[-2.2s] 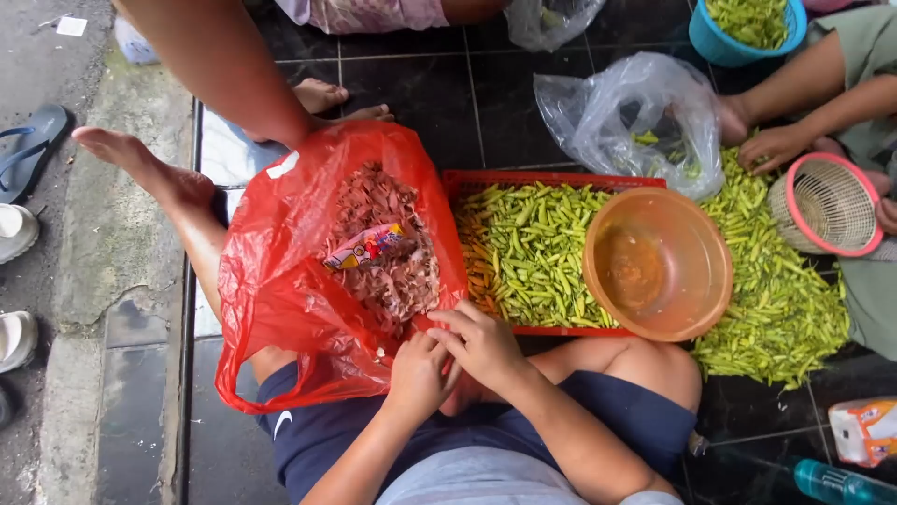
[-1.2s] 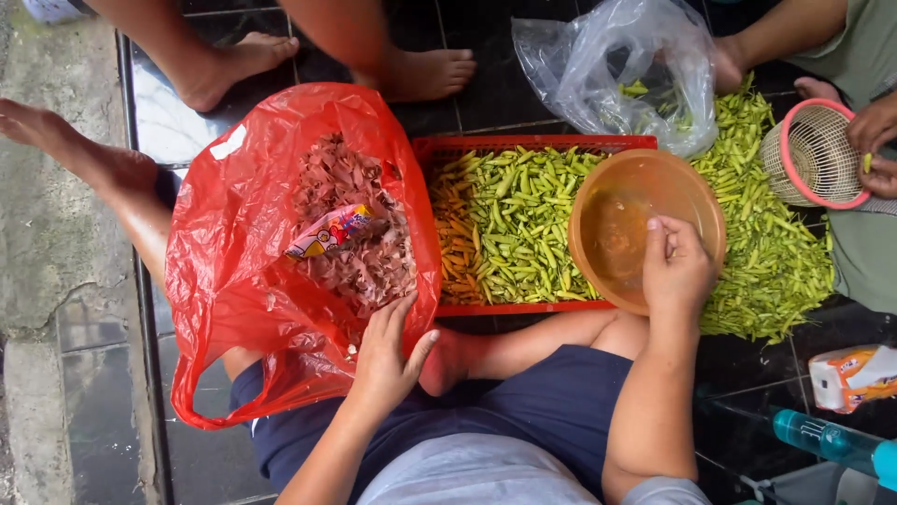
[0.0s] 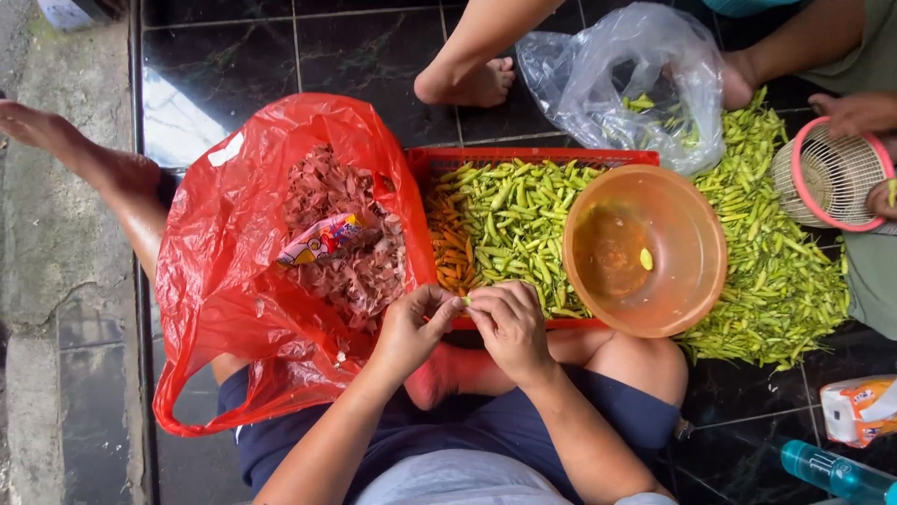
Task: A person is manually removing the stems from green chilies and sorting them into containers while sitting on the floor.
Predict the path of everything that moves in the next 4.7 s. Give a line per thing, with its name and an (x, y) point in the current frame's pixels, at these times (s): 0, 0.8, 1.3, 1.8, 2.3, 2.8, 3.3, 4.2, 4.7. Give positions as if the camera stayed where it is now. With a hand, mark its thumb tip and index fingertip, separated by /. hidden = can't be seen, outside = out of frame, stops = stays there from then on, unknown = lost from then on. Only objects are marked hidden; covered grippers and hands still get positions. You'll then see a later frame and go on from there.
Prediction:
small bunch of green chilies: (465, 302) (468, 309) (463, 309) (460, 324) (437, 329) (515, 243) (479, 265) (486, 319) (458, 338)
left hand: (461, 304)/(456, 309) (457, 310)/(458, 313) (453, 310)/(458, 309) (446, 336)/(448, 331) (424, 335)/(431, 332) (374, 302)/(366, 288) (430, 312)/(428, 298) (468, 337)/(468, 329) (432, 343)/(434, 341)
right hand: (467, 303)/(470, 307) (464, 313)/(476, 318) (467, 311)/(468, 308) (467, 328)/(470, 329) (442, 329)/(443, 328) (513, 245)/(506, 238) (474, 271)/(484, 265) (472, 328)/(463, 320) (455, 331)/(448, 325)

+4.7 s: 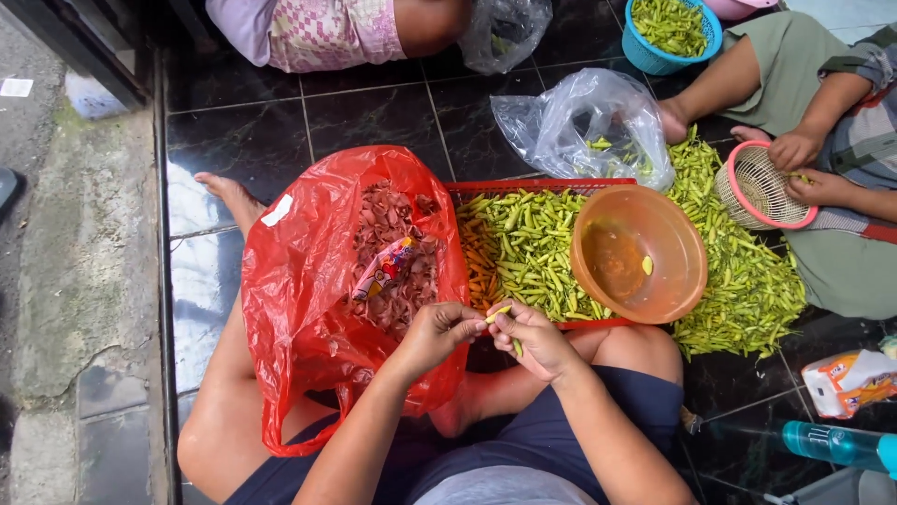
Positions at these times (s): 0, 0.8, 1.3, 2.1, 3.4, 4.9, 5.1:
red plastic bag of peels: (355, 288) (355, 288) (355, 288) (386, 261) (335, 209) (358, 241) (358, 241)
small bunch of green chilies: (502, 320) (497, 311) (563, 327) hidden hidden (531, 283) (525, 284)
left hand: (482, 325)/(482, 324) (484, 318)/(485, 317) (408, 309)/(404, 307) (333, 279)/(310, 272) (438, 288)/(429, 290) (518, 299)/(520, 301) (510, 296)/(506, 307)
right hand: (498, 316)/(491, 311) (491, 307)/(485, 305) (548, 318)/(540, 311) (519, 319)/(526, 291) (500, 330)/(505, 323) (535, 284)/(527, 284) (524, 287)/(518, 277)

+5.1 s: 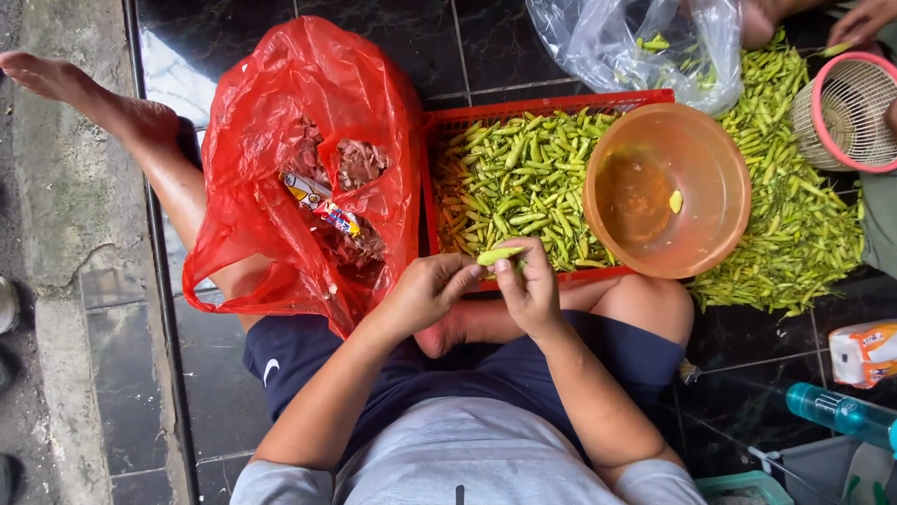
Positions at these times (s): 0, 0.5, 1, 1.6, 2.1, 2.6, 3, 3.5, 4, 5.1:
small bunch of green chilies: (500, 255) (469, 257) (516, 252) (520, 263) (518, 255) (518, 260) (512, 267) (476, 282) (479, 288) (653, 205)
left hand: (479, 270)/(476, 279) (441, 276)/(443, 282) (437, 296)/(445, 282) (414, 288)/(420, 279) (410, 254)/(405, 250) (413, 239)/(413, 233) (406, 296)/(419, 278) (465, 288)/(465, 283) (463, 295)/(467, 290) (325, 244)/(320, 217)
right hand: (498, 259)/(495, 244) (471, 241)/(463, 246) (522, 243)/(511, 226) (526, 238)/(516, 225) (521, 240)/(514, 226) (515, 245)/(511, 230) (506, 248)/(506, 247) (477, 278)/(472, 272) (480, 287)/(475, 284) (556, 206)/(554, 206)

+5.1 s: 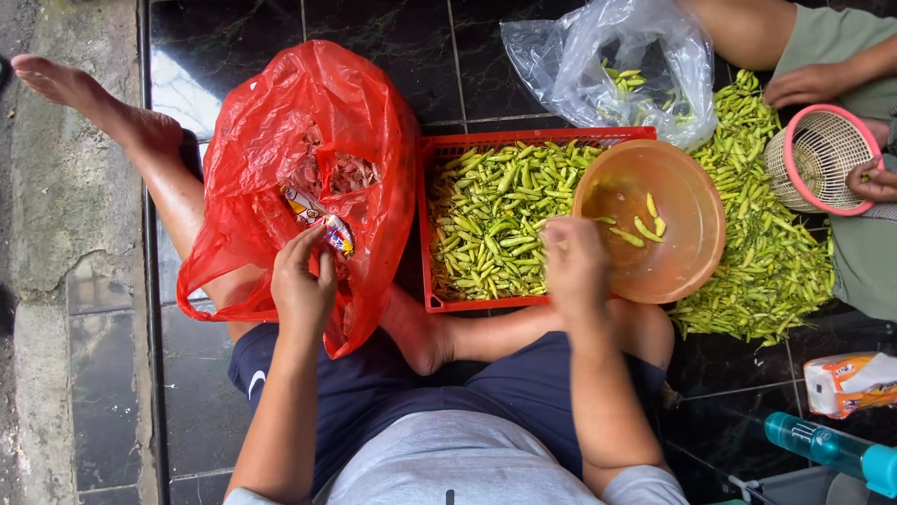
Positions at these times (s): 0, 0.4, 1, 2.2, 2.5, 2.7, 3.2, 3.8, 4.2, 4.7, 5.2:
handful of green chilies: hidden hidden (466, 269) (480, 275) (489, 279) (477, 284) (483, 277) (462, 263) (458, 277) (458, 282) (466, 283)
left hand: (325, 255)/(323, 229) (435, 278)/(443, 264) (449, 261)/(449, 267) (339, 243)/(334, 230) (448, 273)/(428, 244) (462, 273)/(458, 275) (455, 268)/(458, 279) (434, 274)/(437, 270) (448, 275)/(442, 275) (448, 277)/(448, 280) (438, 274)/(440, 275)
right hand: (544, 228)/(542, 228) (483, 265)/(493, 256) (467, 277)/(471, 269) (470, 281)/(480, 274) (483, 288)/(481, 280) (474, 293)/(468, 284) (485, 264)/(478, 261) (458, 267)/(453, 253) (457, 277)/(459, 270) (456, 279)/(458, 277) (456, 282)/(460, 278)

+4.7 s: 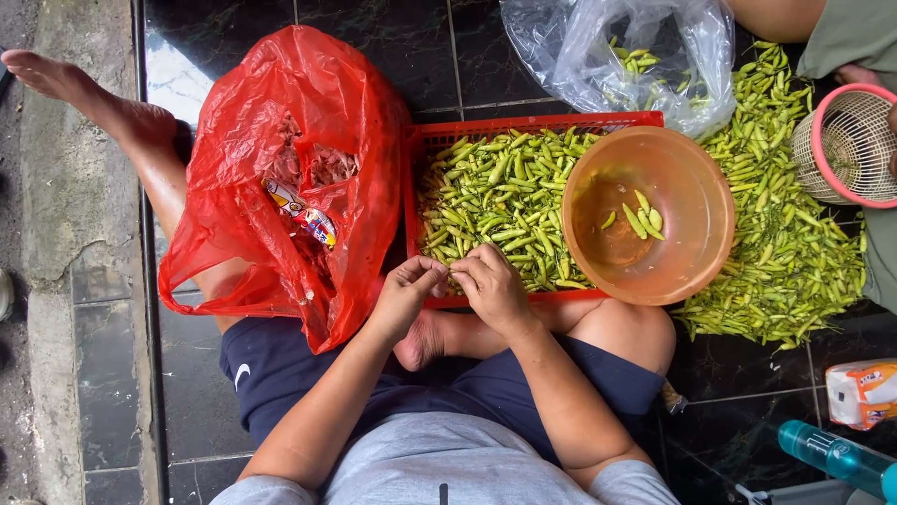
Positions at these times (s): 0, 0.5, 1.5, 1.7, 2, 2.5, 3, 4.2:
handful of green chilies: (454, 274) (462, 275) (472, 260) (466, 266) (467, 267) (509, 245) (475, 257) (514, 247)
left hand: (444, 268)/(444, 271) (433, 265)/(435, 266) (435, 252)/(429, 254) (440, 260)/(439, 265) (455, 266)/(450, 276) (429, 242)/(423, 248) (439, 259)/(426, 261) (422, 248)/(419, 254)
right hand: (452, 270)/(454, 268) (451, 274)/(456, 269) (465, 243)/(462, 238) (460, 246)/(454, 247) (470, 245)/(466, 256) (521, 222)/(516, 224) (463, 250)/(464, 240) (521, 219)/(514, 227)

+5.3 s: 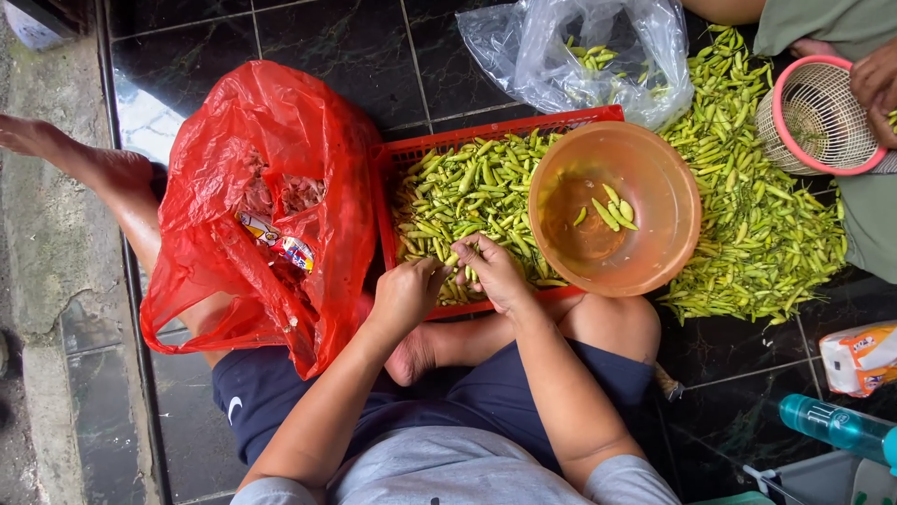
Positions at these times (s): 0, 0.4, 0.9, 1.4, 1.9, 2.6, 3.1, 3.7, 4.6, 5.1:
handful of green chilies: (461, 268) (465, 271) (480, 263) (478, 255) (455, 261) (455, 267) (489, 250) (480, 256) (464, 260) (466, 265)
left hand: (445, 270)/(439, 272) (449, 275)/(444, 279) (413, 257)/(415, 268) (403, 237)/(398, 234) (431, 253)/(428, 260) (439, 281)/(441, 278) (400, 265)/(401, 271) (427, 262)/(418, 260) (440, 244)/(438, 250) (436, 249)/(436, 254)
right hand: (459, 244)/(456, 246) (463, 245)/(460, 254) (479, 235)/(472, 249) (474, 235)/(475, 229) (450, 244)/(447, 240) (458, 245)/(450, 250) (494, 223)/(487, 231) (477, 232)/(473, 226) (441, 267)/(446, 253) (451, 266)/(452, 253)

